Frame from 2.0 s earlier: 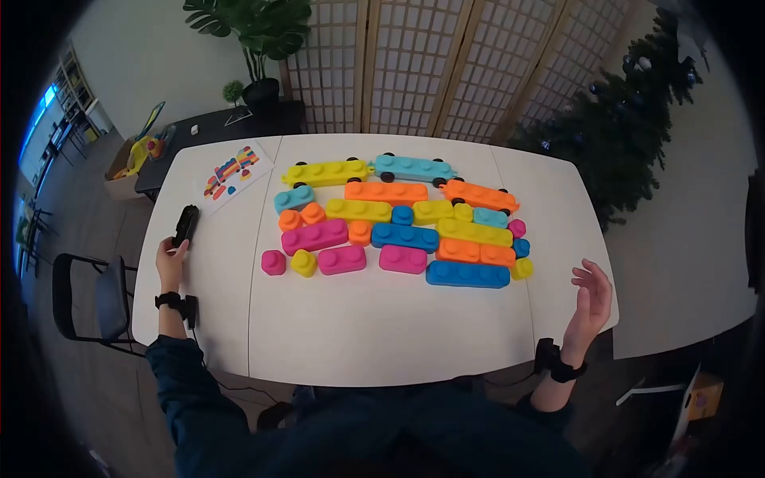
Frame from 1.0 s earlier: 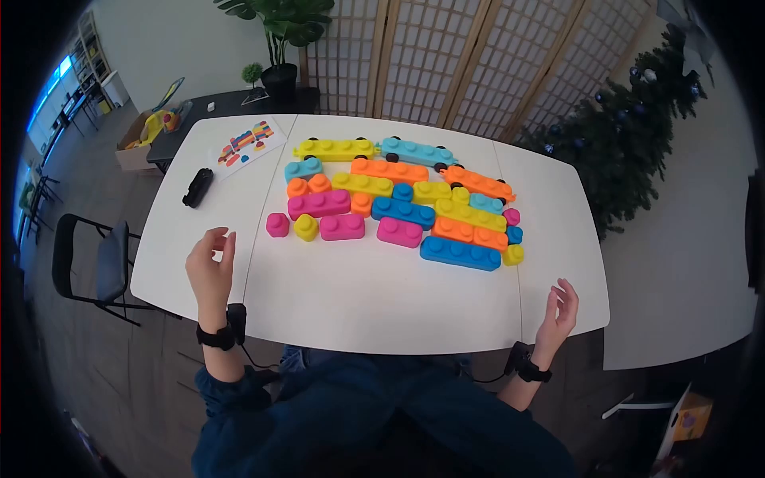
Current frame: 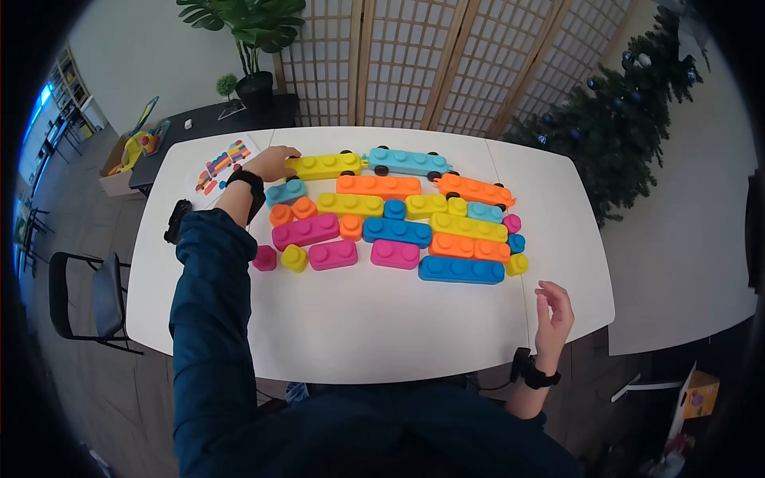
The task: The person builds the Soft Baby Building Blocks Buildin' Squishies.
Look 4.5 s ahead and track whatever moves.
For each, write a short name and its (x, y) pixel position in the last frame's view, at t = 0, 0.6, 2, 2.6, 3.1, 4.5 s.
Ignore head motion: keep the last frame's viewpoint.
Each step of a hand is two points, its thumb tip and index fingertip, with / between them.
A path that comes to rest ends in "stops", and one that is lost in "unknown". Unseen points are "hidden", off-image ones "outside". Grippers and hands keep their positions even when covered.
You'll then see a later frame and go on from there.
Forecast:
yellow wheeled base: (326, 165) (304, 143) (395, 299) stops
pink single-stud block: (265, 258) (265, 258) (265, 258) (265, 258) (264, 258) (357, 297)
left hand: (293, 170)/(300, 152) (278, 161)/(281, 141) (363, 315)/(364, 283) (345, 308)/(346, 268) (263, 266)/(263, 243) (358, 307)/(360, 282)
right hand: (540, 294)/(543, 281) (531, 293)/(532, 284) (440, 302)/(440, 287) stops

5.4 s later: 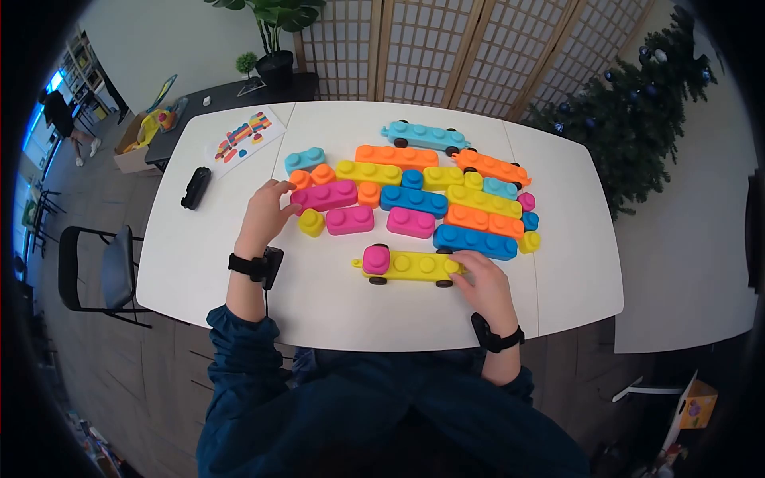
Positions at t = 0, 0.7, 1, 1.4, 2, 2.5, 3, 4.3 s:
pink three-stud block: (324, 196) (365, 224) (416, 252) (431, 260) (422, 263) (423, 258) stops
yellow single-stud block: (311, 222) (311, 222) (311, 222) (311, 222) (311, 222) (311, 222) hidden (403, 257)
left hand: (297, 205)/(293, 186) (329, 227)/(329, 204) (387, 258)/(391, 231) (374, 268)/(377, 237) (375, 267)/(379, 247) (374, 262)/(375, 241) (345, 243)/(343, 214) (397, 271)/(412, 245)
right hand: (453, 274)/(453, 256) (441, 271)/(453, 230) (429, 274)/(430, 234) (445, 276)/(446, 246) (436, 279)/(434, 249) (453, 265)/(457, 245) (453, 264)/(458, 247) (447, 264)/(449, 246)

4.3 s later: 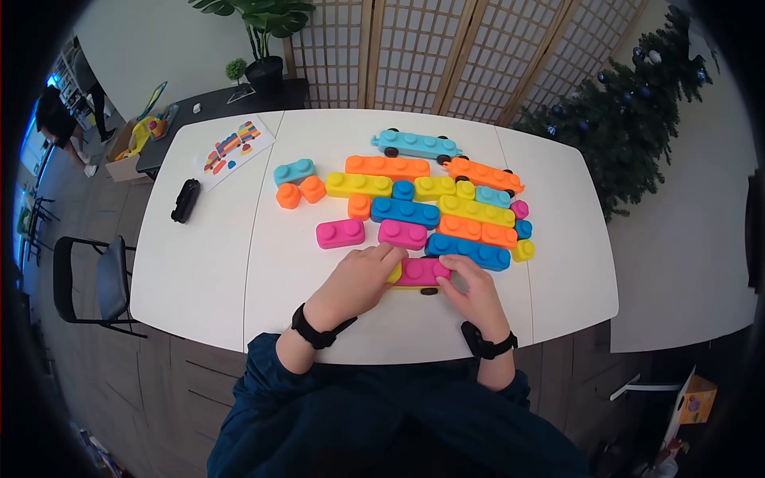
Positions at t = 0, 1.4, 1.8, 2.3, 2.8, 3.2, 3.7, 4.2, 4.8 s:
pink three-stud block: (420, 271) hidden (406, 273) (408, 284) stops
light blue two-stud block: (294, 171) (299, 170) (294, 166) (411, 258) (441, 256) (430, 265) stops
left hand: (389, 285)/(403, 259) (290, 177)/(290, 163) (281, 170)/(277, 158) (389, 265)/(394, 239) (377, 289)/(379, 243) (366, 282)/(369, 256) (368, 282)/(370, 256) (365, 280)/(369, 257) (361, 274)/(361, 249)

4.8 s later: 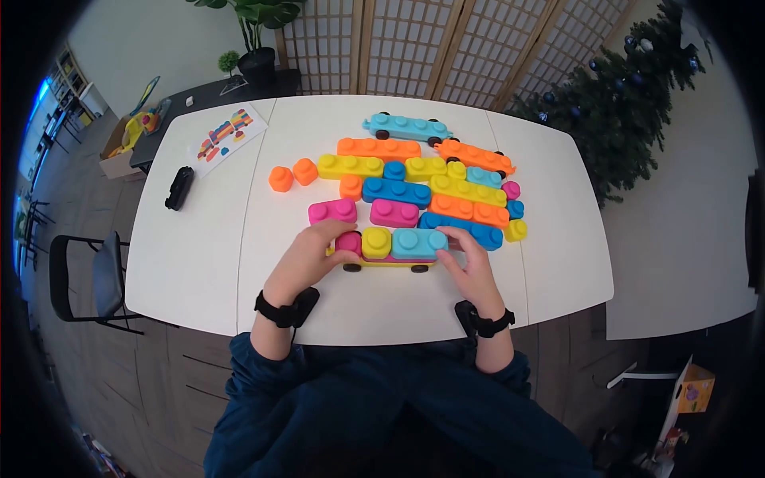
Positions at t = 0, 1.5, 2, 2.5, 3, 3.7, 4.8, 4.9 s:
yellow wheeled base: (386, 264) (383, 264) (376, 263) (378, 264) (384, 262) (384, 262) (374, 266) (367, 262)
pink single-stud block: (348, 245) hidden (259, 181) stops
pink three-stud block: (399, 259) (394, 259) (394, 259) (394, 259) (394, 259) (394, 259) (386, 261) (378, 257)
yellow single-stud block: (377, 243) (368, 242) (368, 242) (368, 242) (368, 242) (368, 242) (356, 246) (345, 242)
light blue two-stud block: (420, 244) (413, 244) (412, 243) (414, 244) (412, 251) (412, 251) (398, 255) (391, 250)
orange single-stud block: (281, 178) (396, 236) (399, 238) (399, 238) (399, 238) (398, 234) (388, 237) (378, 232)
orange single-stud block: (305, 171) (305, 171) (305, 171) (333, 158) (423, 213) (428, 235) (420, 234) (411, 228)
left hand: (353, 251)/(353, 227) (386, 254)/(409, 216) (307, 176)/(292, 152) (336, 168)/(329, 140) (414, 235)/(420, 192) (387, 252)/(390, 216) (349, 266)/(356, 226) (341, 263)/(345, 223)
right hand: (435, 251)/(439, 228) (422, 251)/(427, 224) (423, 249)/(426, 224) (427, 249)/(431, 222) (426, 231)/(433, 190) (431, 251)/(432, 222) (419, 257)/(423, 223) (420, 256)/(427, 214)

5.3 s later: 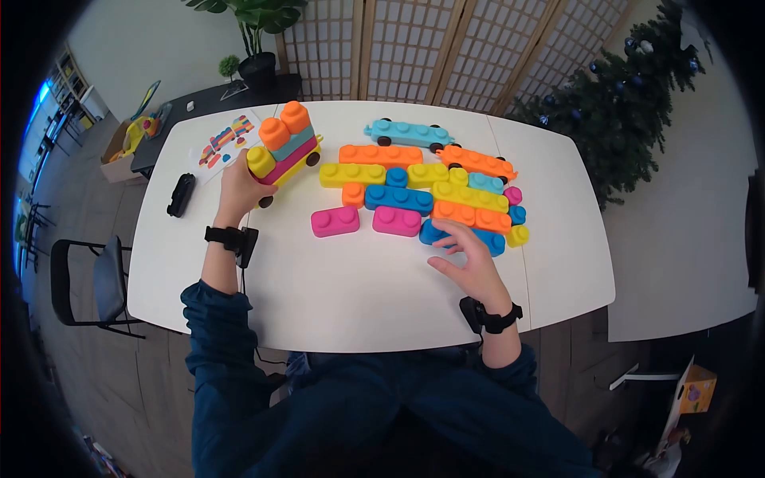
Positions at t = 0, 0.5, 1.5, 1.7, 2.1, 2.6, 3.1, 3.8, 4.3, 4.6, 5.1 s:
orange single-stud block: (274, 133) (286, 145) stops
orange single-stud block: (295, 117) (306, 129) stops
light blue wheeled base: (409, 133) (409, 133) (404, 133) (402, 133) (417, 142) (400, 264) stops
orange four-stud block: (381, 155) (381, 155) (381, 155) (381, 155) (381, 155) (381, 155) (381, 155) (381, 155) (381, 155) (380, 155) (406, 152)
left hand: (274, 184)/(258, 156) (283, 192)/(267, 167) (289, 211)/(276, 180) (301, 219)/(291, 190) (328, 232)/(314, 193) (368, 284)/(373, 241) stops
right hand: (429, 260)/(436, 218) (447, 240)/(447, 208) (424, 145)/(422, 120) (421, 147)/(413, 122) (444, 162)/(439, 134) (428, 277)/(420, 248) (434, 272)/(436, 252) (438, 268)/(441, 251) (428, 171)/(431, 155) (414, 154)/(415, 144) (445, 159)/(451, 147)

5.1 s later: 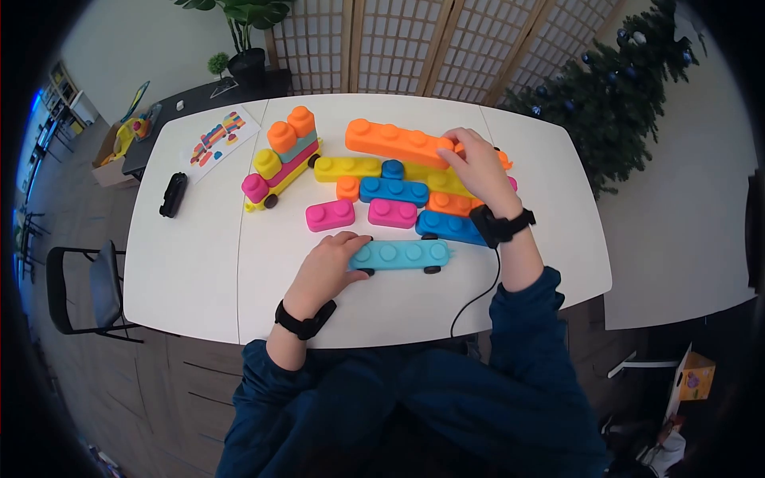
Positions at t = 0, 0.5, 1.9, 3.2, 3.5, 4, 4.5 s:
orange four-stud block: (402, 143) (400, 244) (395, 251) stops
dark blue single-stud block: (392, 170) (392, 170) (392, 170) (394, 169) (394, 165) (353, 235) (353, 246)
left hand: (364, 273)/(368, 235) (361, 258)/(352, 213) (355, 263)/(351, 232) (386, 169)/(386, 158) (387, 166)/(389, 152) (345, 242)/(347, 218) (351, 256)/(354, 229)
right hand: (441, 149)/(446, 137) (447, 246)/(449, 228) (433, 256)/(439, 236) (432, 255)/(436, 234) unknown

